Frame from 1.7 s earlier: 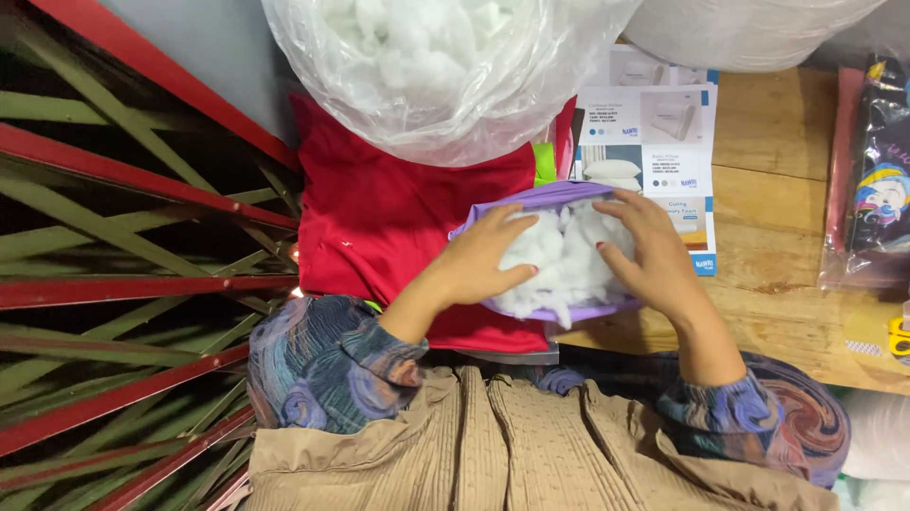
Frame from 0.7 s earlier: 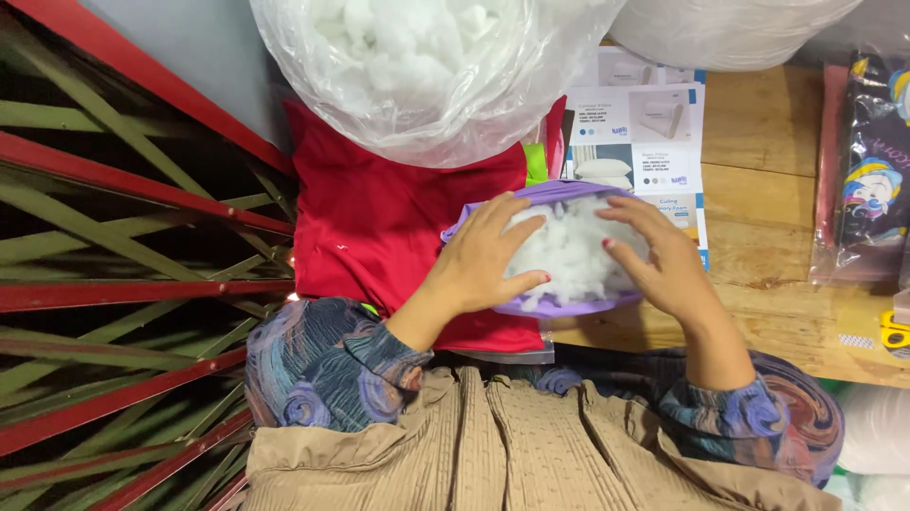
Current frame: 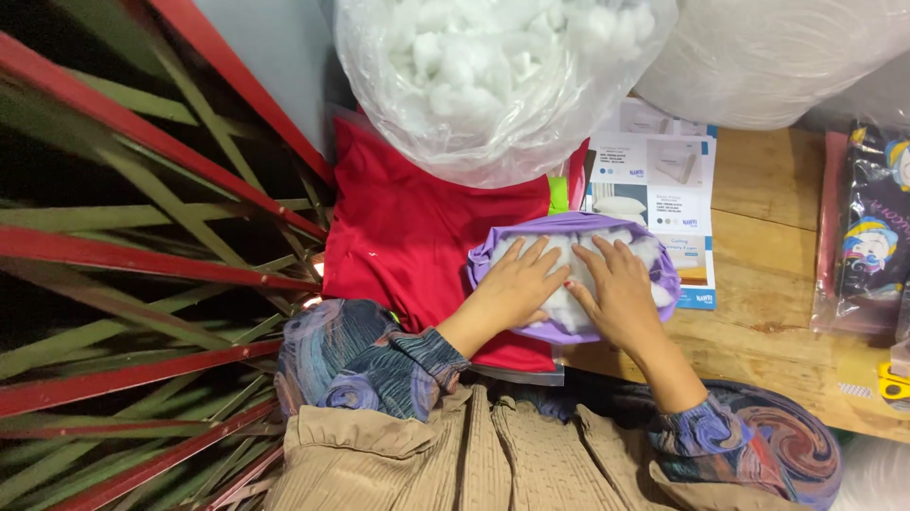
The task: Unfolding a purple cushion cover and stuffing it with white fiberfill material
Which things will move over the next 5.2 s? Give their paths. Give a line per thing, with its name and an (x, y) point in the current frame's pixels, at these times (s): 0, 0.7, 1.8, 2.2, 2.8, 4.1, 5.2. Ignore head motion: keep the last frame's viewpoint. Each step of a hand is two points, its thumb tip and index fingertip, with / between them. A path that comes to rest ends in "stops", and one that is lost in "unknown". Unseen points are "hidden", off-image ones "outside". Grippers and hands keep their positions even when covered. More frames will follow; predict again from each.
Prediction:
white fiberfill clump: hidden hidden (656, 228) (616, 260) (595, 261) (598, 274) hidden
left hand: (540, 316)/(568, 265) (456, 98)/(438, 31) (543, 160)/(547, 107) (592, 274)/(586, 218) (575, 275)/(583, 240) (572, 276)/(583, 256) (549, 269)/(556, 268)
right hand: (566, 285)/(574, 248) (513, 113)/(519, 50) (641, 229)/(629, 204) (622, 249)/(597, 241) (624, 260)/(608, 232) (621, 272)/(620, 268) (625, 247)/(627, 238)

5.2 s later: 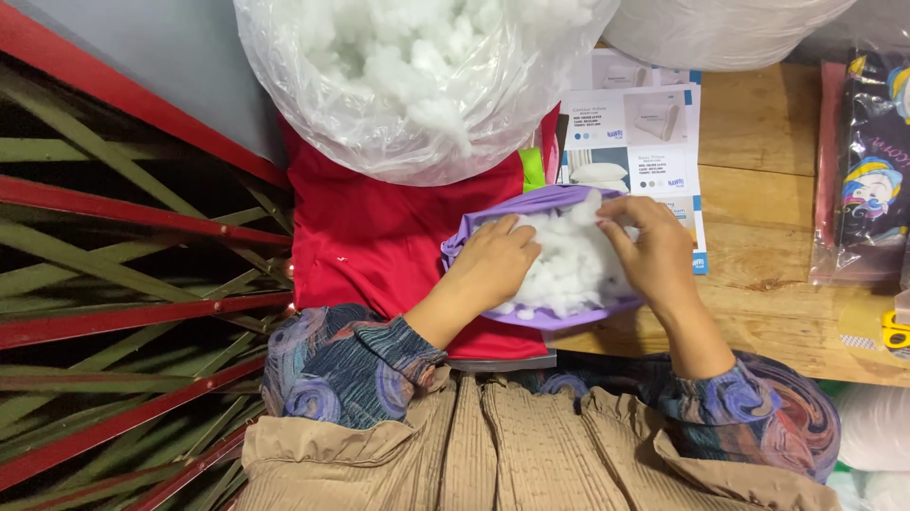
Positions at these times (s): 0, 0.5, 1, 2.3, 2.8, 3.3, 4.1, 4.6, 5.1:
left hand: (523, 254)/(531, 251) (510, 252)/(511, 236) (542, 304)/(538, 240) (491, 279)/(500, 231) (509, 246)/(512, 235) (495, 279)/(514, 240) (499, 245)/(502, 231) (526, 268)/(549, 218) (519, 257)/(548, 231)
right hand: (600, 224)/(601, 214) (631, 239)/(630, 227) (565, 244)/(575, 196) (520, 278)/(518, 262) (579, 243)/(577, 228) (552, 297)/(524, 248) (610, 247)/(612, 223) (562, 286)/(556, 222) (589, 271)/(577, 224)

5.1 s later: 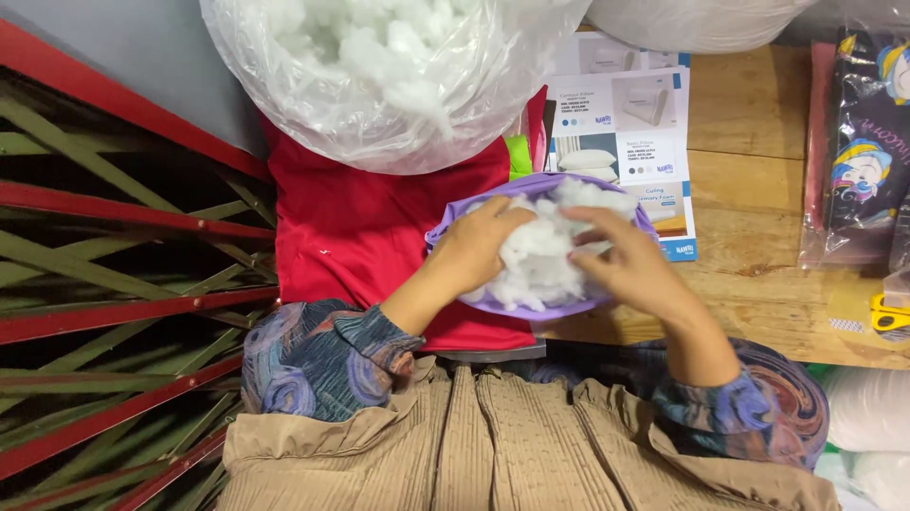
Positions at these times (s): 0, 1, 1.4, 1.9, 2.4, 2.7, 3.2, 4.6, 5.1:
left hand: (507, 248)/(535, 220) (514, 256)/(512, 256) (528, 289)/(545, 240) (499, 244)/(512, 229) (484, 271)/(506, 204) (461, 292)/(499, 230) (469, 260)/(498, 216) (496, 302)/(525, 229) (500, 239)/(517, 219)
right hand: (577, 260)/(564, 212) (650, 247)/(636, 231) (575, 268)/(557, 215) (570, 265)/(548, 231) (561, 243)/(570, 183) (513, 300)/(510, 229) (561, 267)/(551, 208) (540, 277)/(550, 217) (549, 288)/(540, 224)

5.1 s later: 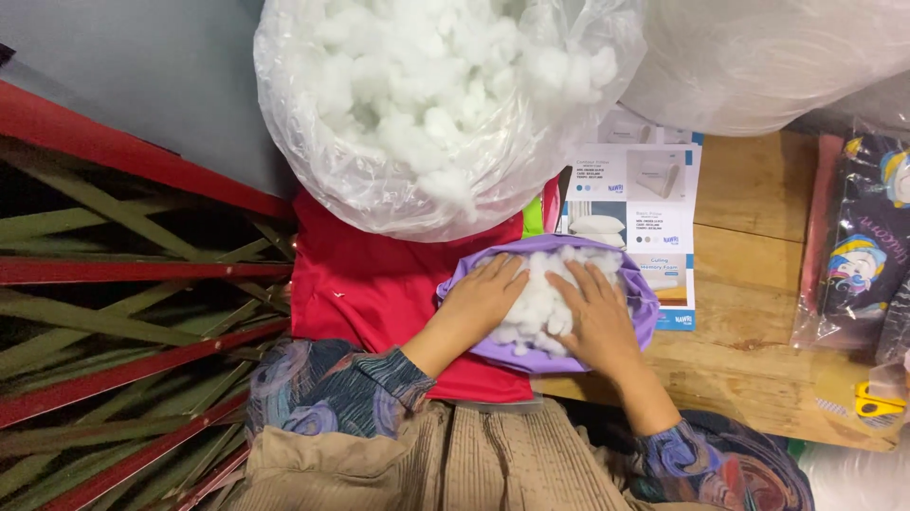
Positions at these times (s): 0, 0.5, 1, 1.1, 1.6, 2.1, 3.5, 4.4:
purple cushion cover: (549, 304) (552, 306) (530, 318) (530, 318) (530, 318) (530, 318) (553, 303) (556, 305)
white fiberfill clump: (569, 74) (569, 74) (569, 74) (569, 74) (561, 73) (501, 85) (580, 322) hidden
left hand: (510, 289)/(528, 270) (522, 329)/(543, 285) (545, 298)/(553, 266) (535, 260)/(536, 238) (542, 102)/(549, 67) (416, 124)/(428, 71) (534, 322)/(528, 279) (533, 335)/(533, 322)
right hand: (553, 337)/(550, 275) (545, 325)/(547, 277) (560, 292)/(564, 242) (561, 250)/(575, 201) (545, 107)/(557, 72) (488, 118)/(493, 62) (572, 343)/(557, 310) (583, 320)/(578, 295)

